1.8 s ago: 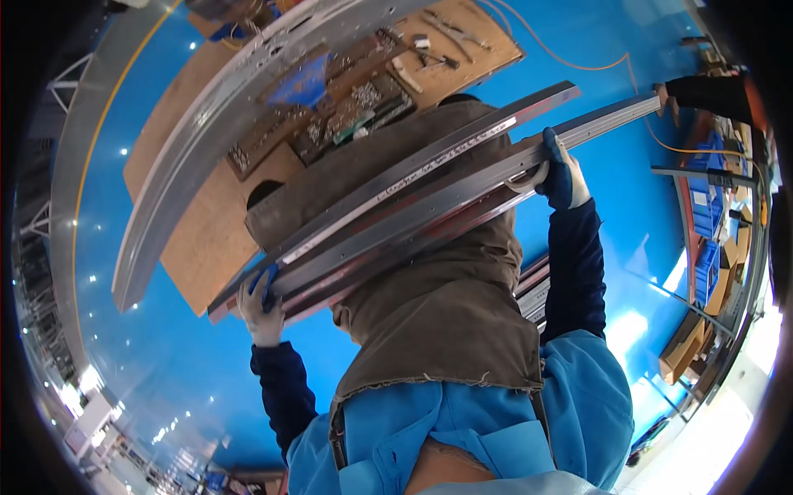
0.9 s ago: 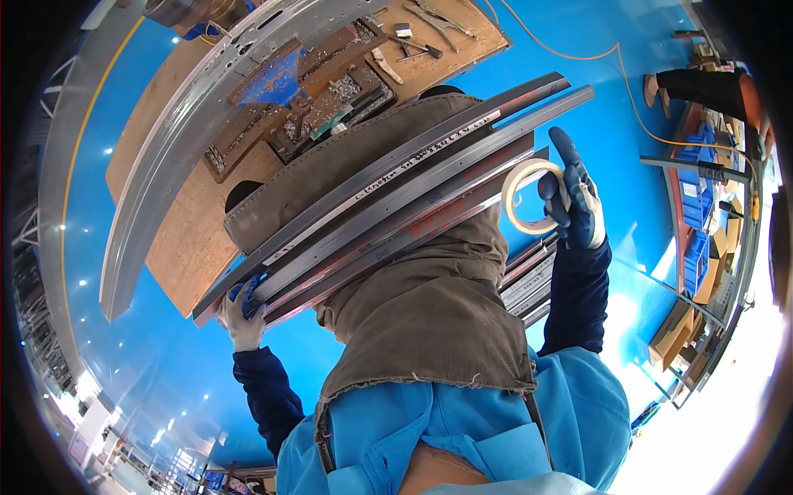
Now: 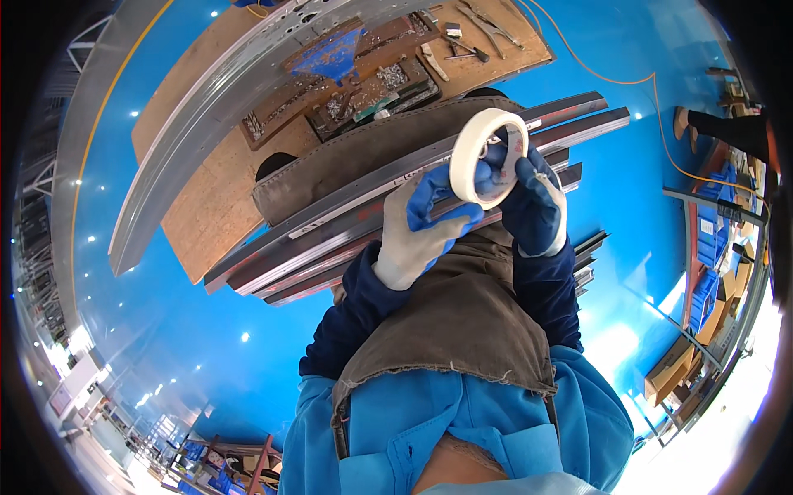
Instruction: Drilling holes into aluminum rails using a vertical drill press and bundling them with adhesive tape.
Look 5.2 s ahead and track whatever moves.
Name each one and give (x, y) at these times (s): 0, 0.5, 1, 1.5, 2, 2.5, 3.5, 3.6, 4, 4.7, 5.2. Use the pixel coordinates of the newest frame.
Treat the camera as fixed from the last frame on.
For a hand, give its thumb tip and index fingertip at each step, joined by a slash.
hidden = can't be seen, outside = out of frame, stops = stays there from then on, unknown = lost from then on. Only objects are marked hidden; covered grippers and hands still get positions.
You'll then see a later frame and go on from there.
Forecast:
roll of white masking tape: (489, 158) (478, 146) (490, 158) (479, 150) (459, 167) (456, 165) (450, 182) (458, 180) (483, 193) (488, 196) (492, 202)
left hand: (470, 214)/(464, 163) (454, 186)/(457, 149) (470, 212)/(468, 175) (463, 204)/(460, 175) (470, 212)/(471, 189) (455, 204)/(459, 196) (463, 226)/(461, 202) (458, 223)/(453, 197) (444, 193)/(446, 181) (471, 138)/(468, 170) (495, 151)/(476, 175)
right hand: (527, 162)/(502, 130) (534, 156)/(515, 129) (545, 157)/(544, 136) (523, 181)/(527, 159) (497, 203)/(501, 175) (507, 202)/(504, 170) (488, 195)/(481, 176) (501, 192)/(498, 168) (520, 186)/(519, 150) (512, 222)/(502, 202) (507, 231)/(489, 208)

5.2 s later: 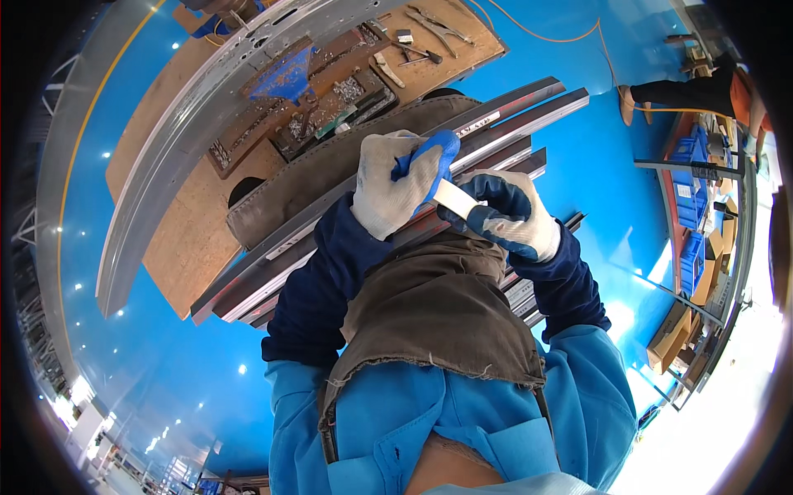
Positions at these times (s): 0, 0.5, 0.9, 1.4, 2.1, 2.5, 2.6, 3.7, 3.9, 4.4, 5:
roll of white masking tape: (454, 198) (456, 199) (454, 183) (478, 151) (486, 152) (499, 151) (502, 150) (507, 136) (518, 144) (539, 170) (484, 156)
left hand: (449, 148)/(435, 174) (448, 160)/(430, 183) (429, 154)/(428, 147) (450, 174)/(457, 158) (450, 170)/(460, 159) (452, 156)/(447, 130) (472, 164)/(476, 141) (464, 153)/(460, 135) (455, 151)/(446, 128) (490, 152)/(488, 144) (432, 145)/(443, 160)
right hand: (473, 224)/(453, 205) (469, 219)/(454, 198) (457, 220)/(456, 183) (462, 194)/(478, 159) (467, 196)/(482, 156) (486, 201)/(500, 156) (485, 195)/(502, 154) (489, 183)/(501, 142) (506, 188)/(522, 145) (529, 182)/(543, 135) (458, 192)/(466, 162)

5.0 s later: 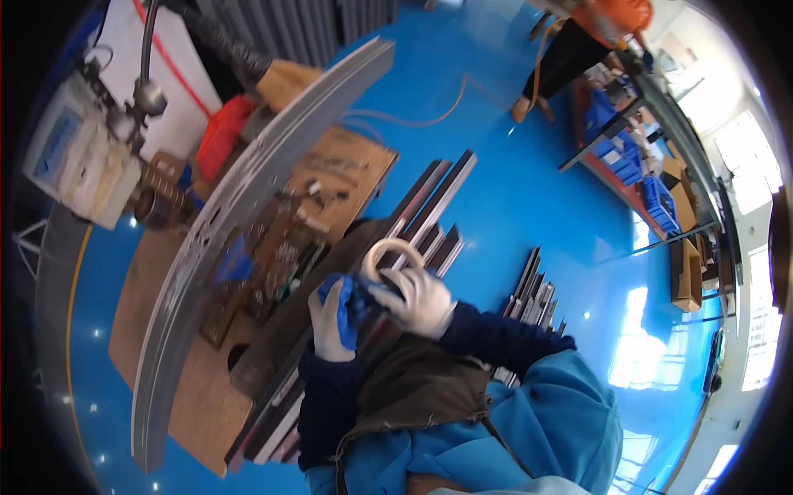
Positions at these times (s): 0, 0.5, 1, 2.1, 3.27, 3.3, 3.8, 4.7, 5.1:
roll of white masking tape: (393, 266) (461, 277) (452, 283) (454, 257) (455, 279) (448, 285) (425, 304) (429, 308) (418, 304)
bundle of long gray aluminum rails: (353, 322) (348, 327) (367, 326) (378, 303) (391, 331) (391, 331) (389, 331) (398, 326) (384, 331)
left hand: (344, 280)/(357, 287) (339, 290)/(331, 290) (354, 303)/(333, 307) (351, 322)/(355, 299) (383, 295)/(379, 298) (385, 295)/(378, 297) (396, 299)/(386, 295) (401, 294)/(396, 306) (384, 310)/(385, 310)
right hand: (388, 301)/(380, 278) (466, 279)/(467, 268) (453, 266)/(455, 266) (464, 239)/(464, 240) (473, 271)/(468, 271) (468, 275)/(463, 277) (426, 287)/(425, 299) (436, 317)/(434, 306) (421, 329)/(419, 304)

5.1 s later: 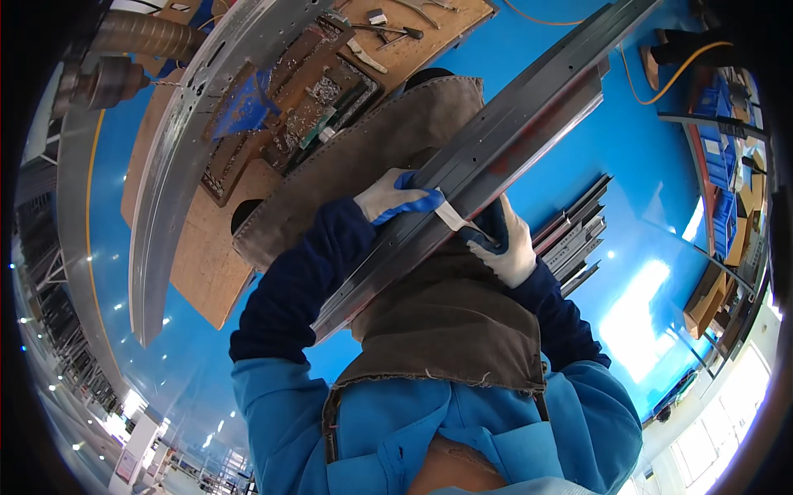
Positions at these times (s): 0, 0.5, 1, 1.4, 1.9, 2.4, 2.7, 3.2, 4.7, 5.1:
roll of white masking tape: (486, 228) (451, 167) (433, 171) (440, 175) (426, 158) (473, 218) (486, 231) (477, 218) (455, 222) (454, 209)
bundle of long gray aluminum rails: (424, 220) (460, 235) (448, 241) (456, 247) (443, 231) (426, 215) (433, 210) (428, 212) (455, 249) (453, 239)
left hand: (432, 200)/(432, 196) (465, 234)/(442, 201) (468, 223)/(449, 196) (478, 228)/(448, 198) (455, 204)/(420, 181) (442, 248)/(408, 185) (434, 242)/(410, 180) (422, 233)/(431, 190) (408, 256)/(474, 256) (416, 250)/(470, 249)
right hand: (469, 236)/(477, 205) (456, 216)/(457, 192) (574, 189)/(585, 167) (440, 174)/(446, 146) (427, 145)/(415, 135) (475, 206)/(463, 177) (479, 242)/(483, 210) (466, 226)/(474, 210) (509, 217)/(502, 234) (490, 218)/(482, 208)

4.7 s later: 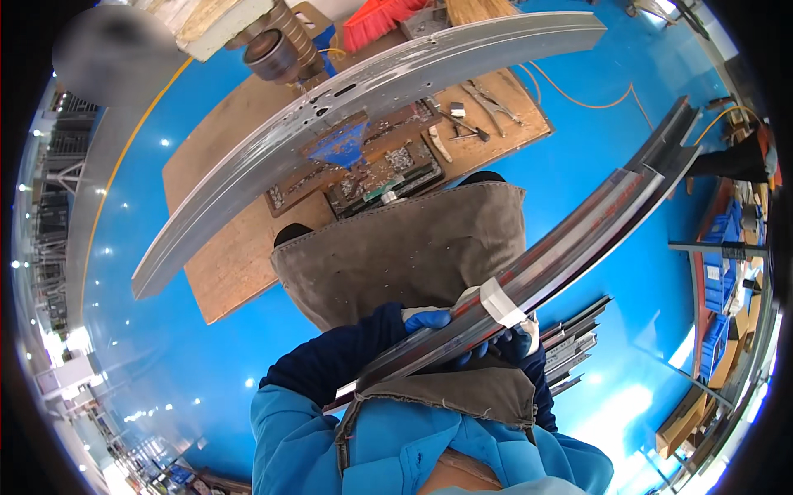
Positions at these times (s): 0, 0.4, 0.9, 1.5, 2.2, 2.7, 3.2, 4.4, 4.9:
roll of white masking tape: (477, 302) (478, 292) (507, 148) (483, 112) stops
bundle of long gray aluminum rails: (477, 319) (475, 312) (448, 296) (439, 278) (412, 301) (413, 293) (435, 294) (535, 333) (523, 314)
left hand: (442, 313)/(488, 330) (448, 311)/(486, 324) (416, 315)/(459, 306) (442, 305)/(440, 257) (276, 316)/(247, 339) (261, 320)/(262, 302) (288, 300)/(289, 285) (489, 247)/(492, 215) (412, 284)/(405, 258)
right hand: (520, 309)/(511, 322) (504, 307)/(499, 298) (508, 154)/(511, 126) (554, 207)/(583, 165) (511, 293)/(495, 251) (521, 283)/(504, 242) (522, 304)/(516, 265) (520, 339)/(548, 333) (503, 317)/(532, 322)

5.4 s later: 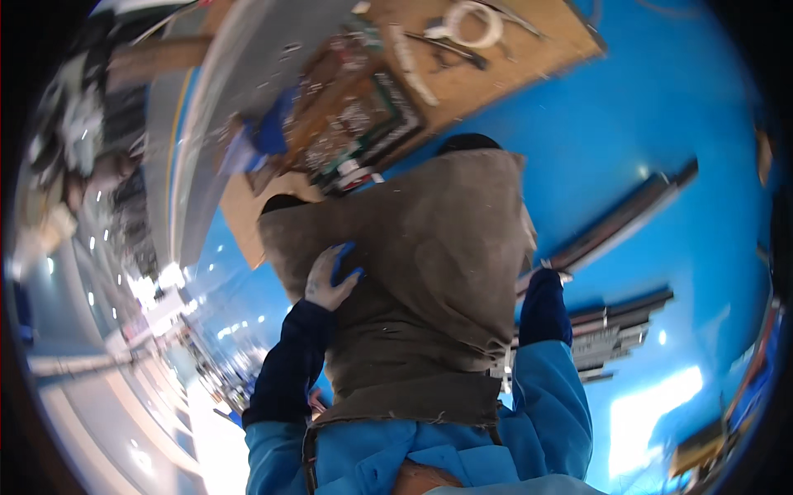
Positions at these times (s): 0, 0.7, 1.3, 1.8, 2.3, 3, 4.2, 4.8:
bundle of long gray aluminum rails: (558, 264) (587, 240) (565, 272) stops
bundle of dark taped aluminum rails: (582, 317) (582, 317) (582, 317) (582, 317) (582, 317) (544, 317) (552, 305) (562, 360)
left hand: (359, 276)/(350, 248) (265, 263)/(256, 252) (180, 206)/(183, 199) (181, 210)/(183, 201) (176, 202)/(172, 194) (260, 250)/(248, 237) (287, 253)/(266, 240) (354, 292)/(335, 266)
right hand: (550, 250)/(548, 265) (583, 250)/(596, 243) (564, 257)/(578, 271) (541, 284)/(538, 298) (540, 325)/(535, 336) (545, 314)/(551, 325) (536, 306)/(544, 305) (540, 379)/(558, 365)

